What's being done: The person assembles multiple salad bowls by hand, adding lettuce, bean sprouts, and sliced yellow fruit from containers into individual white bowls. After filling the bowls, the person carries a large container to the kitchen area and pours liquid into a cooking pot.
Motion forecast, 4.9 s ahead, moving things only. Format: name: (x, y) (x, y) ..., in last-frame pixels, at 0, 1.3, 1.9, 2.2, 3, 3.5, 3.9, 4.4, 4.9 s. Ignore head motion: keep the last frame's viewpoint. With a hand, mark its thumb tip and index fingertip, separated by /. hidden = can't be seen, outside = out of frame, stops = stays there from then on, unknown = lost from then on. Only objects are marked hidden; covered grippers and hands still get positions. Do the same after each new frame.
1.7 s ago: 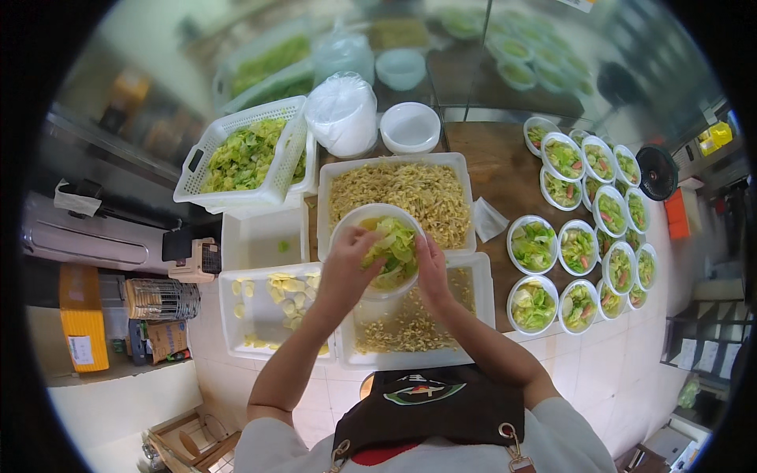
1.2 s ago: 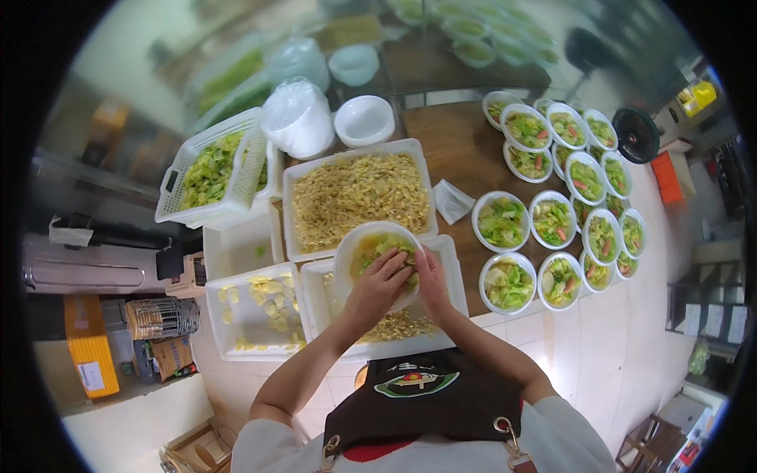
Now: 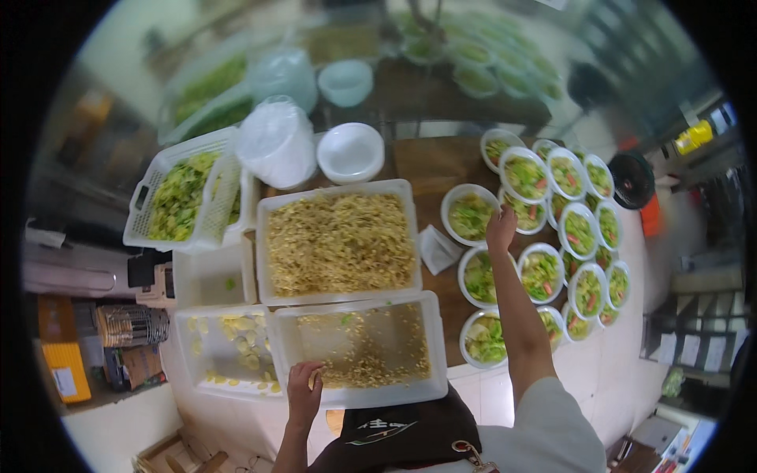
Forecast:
white bowl: (351, 150) (514, 271) (521, 305) (528, 310) (505, 315) (501, 316) (463, 330) (398, 342) (435, 337)
handful of bean sprouts: hidden hidden hidden hidden hidden hidden (333, 358) (342, 361) (432, 343)
left hand: (319, 378)/(320, 368) (384, 342)/(367, 322) (404, 335)/(399, 322) (413, 357)/(411, 342) (354, 381)/(355, 376) (329, 381)/(329, 363) (327, 365)/(324, 352) (345, 366)/(340, 351) (346, 338)/(340, 326)
right hand: (486, 208)/(491, 204) (538, 265)/(532, 252) (551, 303)/(546, 290) (558, 308)/(553, 294) (533, 309)/(529, 298) (529, 309)/(525, 298) (496, 318)/(489, 307) (425, 330)/(422, 318) (466, 326)/(462, 315)

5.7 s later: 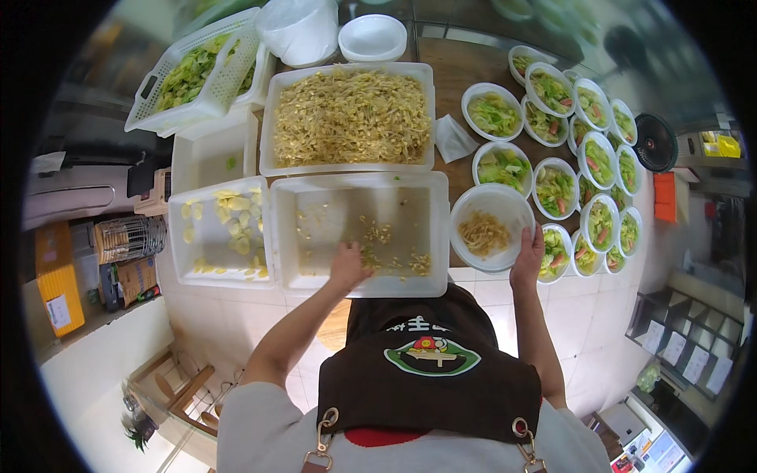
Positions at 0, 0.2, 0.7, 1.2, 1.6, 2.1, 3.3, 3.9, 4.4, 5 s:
white bowl: (492, 227) (499, 228) (496, 229) (472, 219) (441, 218) (480, 223) (444, 217) (480, 214) (499, 218) (545, 232)
handful of bean sprouts: (483, 233) (490, 233) (489, 236) (466, 224) (452, 229) (477, 230) (444, 226) (476, 222) (494, 225) (537, 236)
left hand: (369, 273)/(355, 245) (412, 278)/(401, 246) (419, 256)/(425, 243) (363, 248)/(362, 233) (452, 251)/(459, 218) (392, 243)/(379, 224) (422, 218)/(425, 204) (375, 232)/(370, 223) (418, 267)/(419, 256) (418, 257)/(422, 243)
right hand: (527, 229)/(526, 218) (536, 232)/(533, 221) (531, 235)/(531, 224) (510, 219)/(508, 208) (476, 217)/(474, 205) (515, 224)/(514, 213) (479, 211)/(477, 199) (515, 214)/(513, 204) (533, 224)/(533, 214) (574, 248)/(575, 238)

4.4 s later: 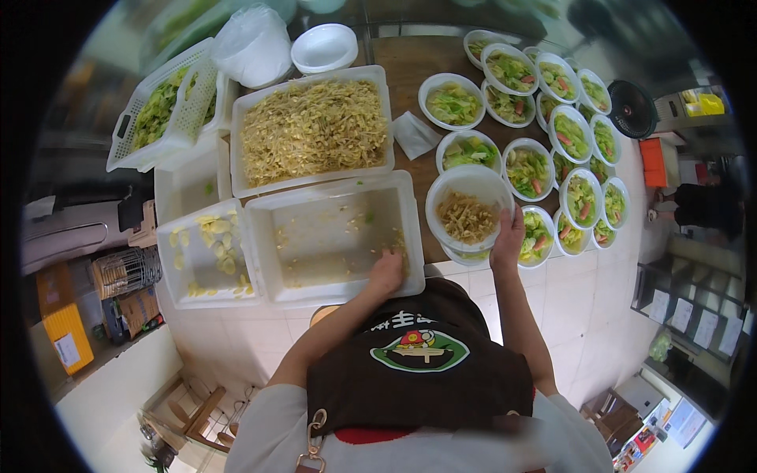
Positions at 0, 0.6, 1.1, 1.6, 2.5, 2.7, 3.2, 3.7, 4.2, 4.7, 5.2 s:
white bowl: (470, 208) (521, 216) (537, 224) (542, 226) (523, 214) (521, 213) (518, 214) (521, 221) (527, 222) (542, 220) (529, 208)
handful of bean sprouts: (466, 216) (513, 222) (532, 229) (537, 230) (518, 218) (517, 218) (511, 220) (515, 225) (521, 225) (536, 225) (523, 213)
left hand: (399, 267)/(399, 256) (397, 258)/(399, 243) (371, 258)/(371, 250) (450, 241)/(454, 232) (397, 265)/(398, 259) (356, 260)/(358, 255) (378, 254)/(376, 247) (401, 267)/(399, 261) (388, 248)/(386, 242) (366, 233)/(369, 224) (295, 263)/(294, 256)
right hand: (506, 210)/(505, 199) (553, 228)/(554, 218) (565, 239)/(569, 228) (572, 241)/(572, 230) (555, 224)/(556, 214) (556, 225)/(555, 216) (552, 224)/(551, 214) (556, 232)/(555, 222) (560, 235)/(562, 223) (572, 235)/(573, 224) (562, 220)/(564, 209)

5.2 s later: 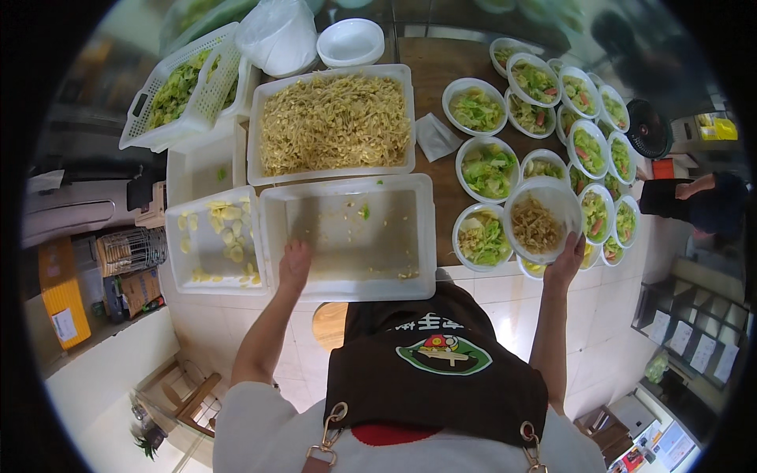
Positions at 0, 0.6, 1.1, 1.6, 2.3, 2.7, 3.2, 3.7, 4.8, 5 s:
white bowl: (543, 219) (539, 218) (542, 221) (559, 230) (548, 226) (543, 233) (495, 199) (382, 181) (339, 234) (348, 225)
handful of bean sprouts: (536, 223) (532, 222) (535, 227) (551, 235) (541, 231) (535, 237) (487, 207) (377, 192) (347, 248) (354, 240)
handful of yellow slices: hidden hidden hidden hidden hidden hidden hidden (229, 211) (337, 238) (346, 230)
left hand: (304, 255)/(303, 248) (327, 238)/(329, 235) (344, 242)/(341, 244) (474, 245)/(477, 234) (395, 220)/(394, 219) (416, 224)/(417, 222) (338, 251)/(342, 243) (242, 207)/(219, 207) (241, 244)/(236, 240) (257, 240)/(248, 236)
right hand: (574, 233)/(577, 223) (570, 232)/(573, 221) (572, 238)/(574, 226) (587, 248)/(590, 237) (577, 242)/(579, 232) (572, 249)/(576, 240) (531, 200)/(532, 189) (419, 166)/(423, 154) (360, 210)/(359, 201) (371, 203)/(369, 195)

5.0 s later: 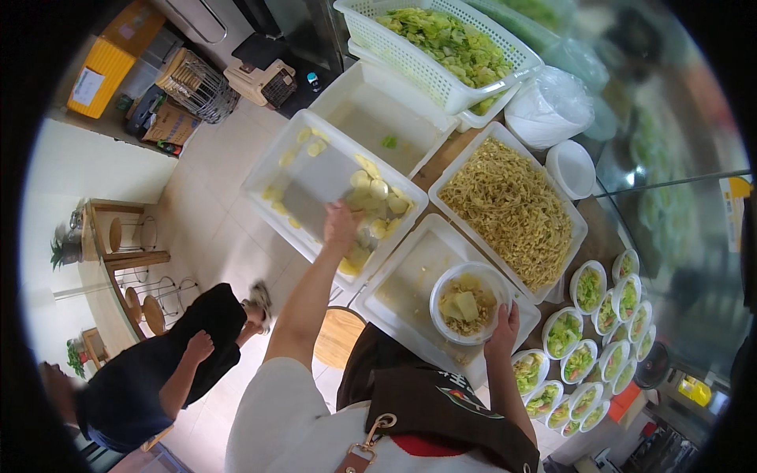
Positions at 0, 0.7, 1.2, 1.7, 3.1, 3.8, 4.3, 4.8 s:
white bowl: (470, 303) (479, 305) (476, 301) (455, 291) (466, 303) (463, 293) (469, 302) (482, 311)
handful of bean sprouts: (465, 317) (474, 321) (471, 314) (452, 307) (460, 324) (456, 316) (460, 325) (471, 333)
handful of yellow slices: (465, 304) (473, 306) (471, 301) (448, 291) (453, 305) (447, 295) (455, 305) (467, 311)
handful of yellow slices: (374, 197) (374, 197) (392, 208) (380, 205) (478, 303) (478, 297) (488, 307) (502, 319)
left hand: (357, 223)/(350, 210) (355, 174)/(349, 163) (410, 212)/(393, 199) (381, 208)/(370, 194) (382, 224)/(380, 217) (379, 227)/(381, 217) (468, 298)/(479, 283) (479, 312)/(487, 300)
right hand: (504, 307)/(503, 296) (513, 311)/(512, 299) (510, 306)/(510, 296) (492, 294)/(493, 283) (499, 307)/(498, 296) (499, 300)/(497, 288) (501, 307)/(499, 294) (512, 316)/(511, 304)

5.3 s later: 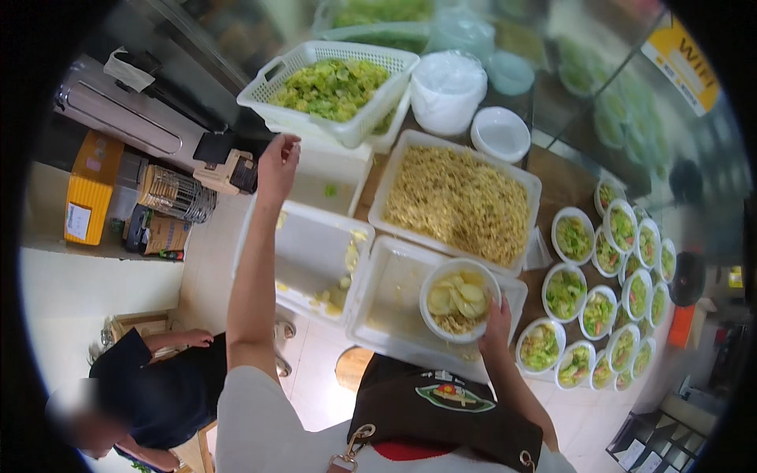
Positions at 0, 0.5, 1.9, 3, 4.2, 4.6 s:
white bowl: (460, 300) (456, 298) (438, 248) (547, 279) (578, 181) (578, 181)
white plastic tray with sprout scraps: (433, 310) (433, 310) (433, 310) (433, 310) (436, 311) (462, 318)
handful of lettuce: hidden hidden (449, 244) (553, 283) (577, 181) (577, 181)
left hand: (300, 147)/(300, 142) (326, 76)/(309, 61) (431, 227)/(445, 221) (408, 177)/(411, 173) (380, 324)/(382, 319) (323, 334)/(324, 327)
right hand: (492, 299)/(492, 289) (490, 319)/(492, 313) (474, 249)/(470, 239) (567, 294)/(565, 285) (498, 331)/(503, 317) (529, 335)/(526, 328)

